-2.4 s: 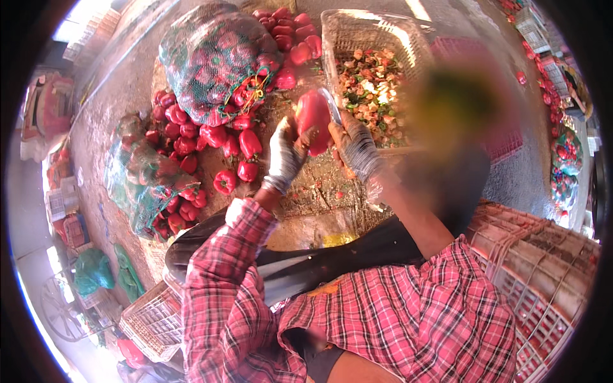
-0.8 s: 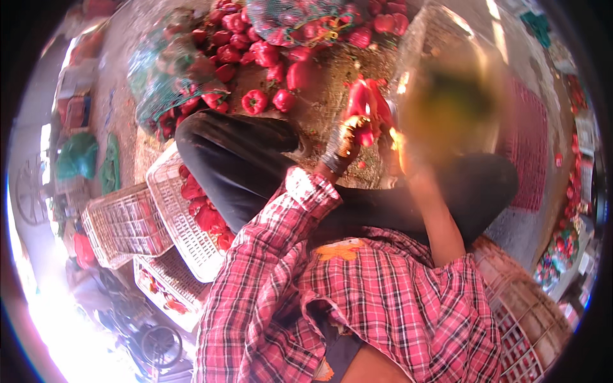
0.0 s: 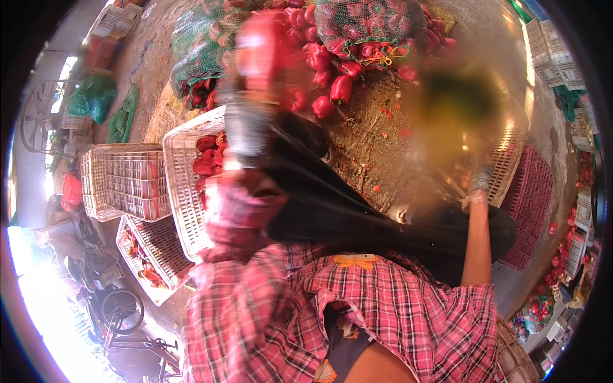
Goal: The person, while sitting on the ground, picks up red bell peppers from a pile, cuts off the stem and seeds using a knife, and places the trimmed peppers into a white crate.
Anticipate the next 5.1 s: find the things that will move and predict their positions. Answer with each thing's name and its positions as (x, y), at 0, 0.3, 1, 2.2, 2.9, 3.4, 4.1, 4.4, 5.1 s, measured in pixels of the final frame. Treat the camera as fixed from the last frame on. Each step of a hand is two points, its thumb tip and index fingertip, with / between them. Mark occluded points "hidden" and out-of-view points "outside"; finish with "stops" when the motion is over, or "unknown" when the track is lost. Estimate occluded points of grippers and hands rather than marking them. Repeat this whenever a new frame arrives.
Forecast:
curved knife with wooden handle: (462, 182) (473, 187) (468, 187) (410, 143) (415, 153) (440, 162) (400, 149) (408, 149) (436, 119)
red bell pepper: hidden hidden (272, 55) (387, 108) (403, 135) (418, 145) (406, 142) (401, 140) (400, 101)
left hand: (279, 74)/(265, 60) (218, 114)/(211, 116) (279, 57)/(268, 56) (379, 103)/(380, 105) (395, 136)/(400, 133) (404, 153)/(407, 140) (390, 127)/(396, 135) (388, 127)/(397, 131) (389, 113)/(395, 106)
right hand: (468, 147)/(468, 153) (469, 173)/(466, 177) (468, 176)/(464, 186) (404, 148)/(397, 158) (412, 140)/(410, 148) (451, 158)/(436, 148) (392, 159)/(396, 158) (398, 153)/(403, 156) (425, 110)/(418, 107)

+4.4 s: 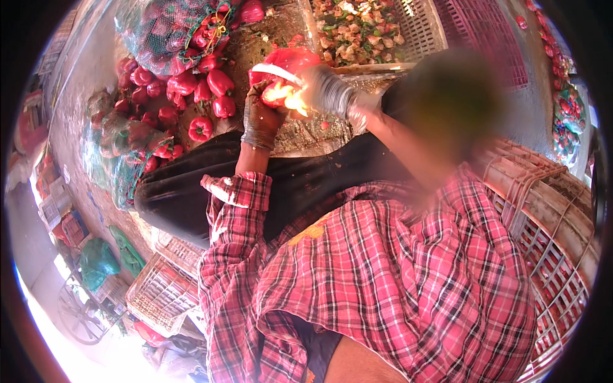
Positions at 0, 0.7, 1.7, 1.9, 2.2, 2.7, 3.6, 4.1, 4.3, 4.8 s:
curved knife with wooden handle: (297, 81) (263, 45) (389, 48) (412, 50) (418, 51) (404, 29) (396, 51) (301, 32) (191, 51) (283, 113)
red bell pepper: (284, 79) (218, 74) (153, 250) hidden hidden hidden hidden hidden hidden hidden
red bell pepper: (177, 95) (177, 95) (177, 95) (177, 95) (180, 95) (155, 122) hidden hidden hidden hidden
red bell pepper: hidden hidden (159, 122) (159, 122) (159, 122) (163, 128) (168, 137) (162, 93) (149, 77) (228, 90)
left hand: (262, 82)/(273, 76) (218, 96)/(226, 76) (157, 252)/(156, 254) (151, 191)/(153, 193) (184, 99)/(168, 89) (142, 131)/(145, 124) (162, 130)/(155, 138) (140, 93)/(147, 86) (138, 72)/(134, 59) (211, 86)/(202, 81)
right hand: (290, 95)/(300, 91) (241, 55)/(238, 56) (369, 21)/(376, 26) (399, 42)/(405, 50) (404, 50)/(410, 58) (387, 29)/(390, 36) (388, 48)/(391, 51) (288, 38)/(287, 36) (186, 65)/(189, 64) (282, 124)/(282, 118)

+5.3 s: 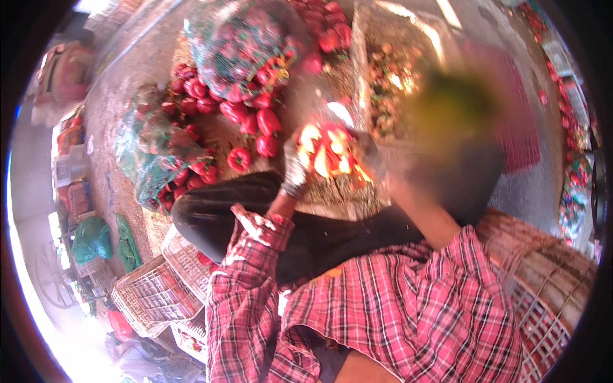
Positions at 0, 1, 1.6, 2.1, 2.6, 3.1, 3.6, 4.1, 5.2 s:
curved knife with wooden handle: (350, 129) (357, 154) (356, 140) (351, 128) (407, 100) (377, 107) (338, 117) (346, 132) (362, 127)
red bell pepper: (326, 149) (340, 149) (345, 149) (310, 147) hidden hidden hidden hidden hidden
red bell pepper: (268, 121) (268, 121) (268, 121) (268, 121) (268, 121) (276, 121) (319, 105) (328, 124) (329, 132)
left hand: (316, 135)/(321, 130) (343, 160)/(327, 141) (341, 158)/(324, 142) (319, 150)/(310, 136) (186, 197)/(187, 191) (283, 123)/(277, 126) (317, 102)/(305, 92) (318, 117)/(319, 113) (317, 125)/(328, 120)
right hand: (345, 144)/(342, 143) (335, 146)/(338, 142) (338, 137)/(340, 150) (349, 145)/(348, 146) (397, 109)/(409, 112) (415, 117)/(408, 118) (334, 122)/(342, 126) (332, 125)/(331, 123) (344, 138)/(346, 123)

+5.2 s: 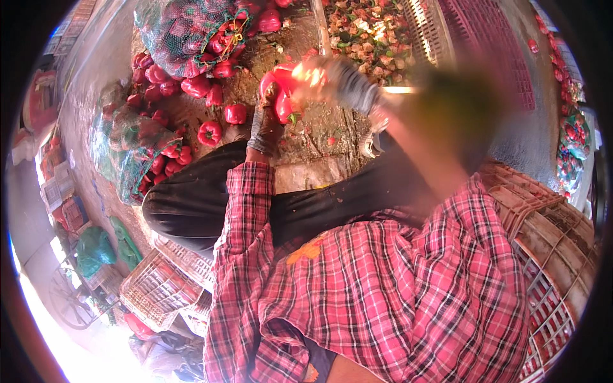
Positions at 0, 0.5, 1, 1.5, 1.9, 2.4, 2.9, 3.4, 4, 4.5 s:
curved knife with wooden handle: (321, 79) (277, 121) (303, 104) (347, 23) (380, 43) (366, 33) (310, 74) (315, 77) (347, 63) (324, 82)
red bell pepper: (283, 92) (276, 94) (279, 100) (136, 147) hidden hidden hidden hidden hidden hidden
red bell pepper: (236, 114) (236, 114) (236, 114) (236, 114) (236, 114) (239, 113) (276, 69) (301, 100) (312, 85) (307, 92)
left hand: (270, 86)/(283, 79) (267, 95)/(278, 85) (265, 97)/(282, 93) (130, 152)/(135, 140) (145, 203)/(144, 191) (244, 115)/(235, 106) (267, 69)/(267, 61) (286, 108)/(278, 94) (275, 98)/(280, 78) (294, 84)/(305, 72)
right hand: (299, 96)/(302, 79) (282, 117)/(283, 115) (301, 102)/(288, 113) (331, 34)/(329, 37) (366, 50)/(379, 56) (369, 62)/(364, 60) (301, 86)/(304, 86) (307, 98)/(306, 89) (332, 65)/(325, 64) (299, 95)/(304, 93)

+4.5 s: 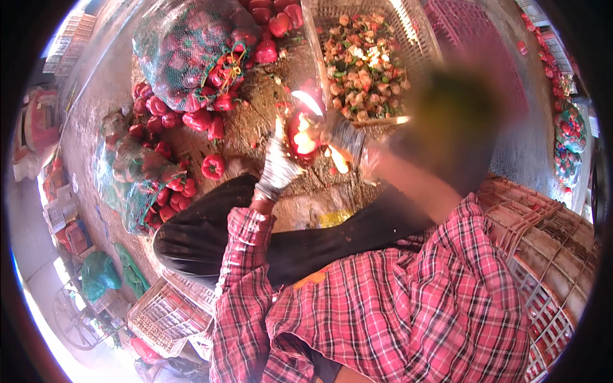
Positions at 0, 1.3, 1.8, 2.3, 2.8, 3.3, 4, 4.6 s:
curved knife with wooden handle: (321, 117) (395, 114) (389, 106) (199, 112) (293, 134) (311, 110) (346, 99) (317, 115)
red bell pepper: (197, 120) (197, 120) (198, 119) (161, 115) (248, 112) (287, 128) (283, 120) (293, 138)
left hand: (292, 126)/(302, 111) (157, 238)/(154, 232) (200, 117)/(188, 121) (169, 132)/(153, 114) (254, 122)/(225, 103) (286, 139)/(275, 112) (268, 139)/(272, 120) (274, 148)/(279, 141)
right hand: (298, 132)/(303, 129) (359, 76)/(367, 81) (376, 86)/(377, 96) (196, 129)/(188, 111) (295, 142)/(289, 132) (295, 137)/(298, 103) (328, 101)/(325, 96) (316, 110)/(314, 103)

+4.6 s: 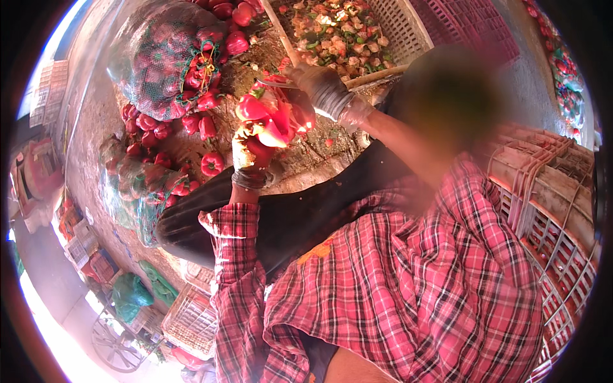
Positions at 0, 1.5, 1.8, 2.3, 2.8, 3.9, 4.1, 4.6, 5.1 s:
curved knife with wooden handle: (292, 87) (301, 79) (337, 64) (305, 94) (318, 72) hidden hidden hidden (212, 75)
red bell pepper: (274, 115) (283, 111) (280, 109) (277, 108) (239, 144) hidden hidden hidden hidden
red bell pepper: (212, 164) (212, 164) (212, 164) (212, 164) (212, 164) (212, 164) (212, 166) (200, 153) (165, 96)
left hand: (257, 129)/(261, 122) (293, 130)/(267, 104) (265, 132)/(268, 117) (268, 115)/(276, 108) (240, 138)/(246, 126) (196, 215)/(195, 213) (209, 167)/(207, 167) (197, 155)/(201, 152) (182, 114)/(153, 84)
right hand: (290, 83)/(287, 77) (287, 98)/(286, 101) (322, 36)/(306, 45) (294, 99)/(302, 96) (310, 71)/(312, 72) (292, 112)/(303, 115) (301, 121)/(308, 120) (272, 120)/(280, 117) (211, 97)/(200, 82)

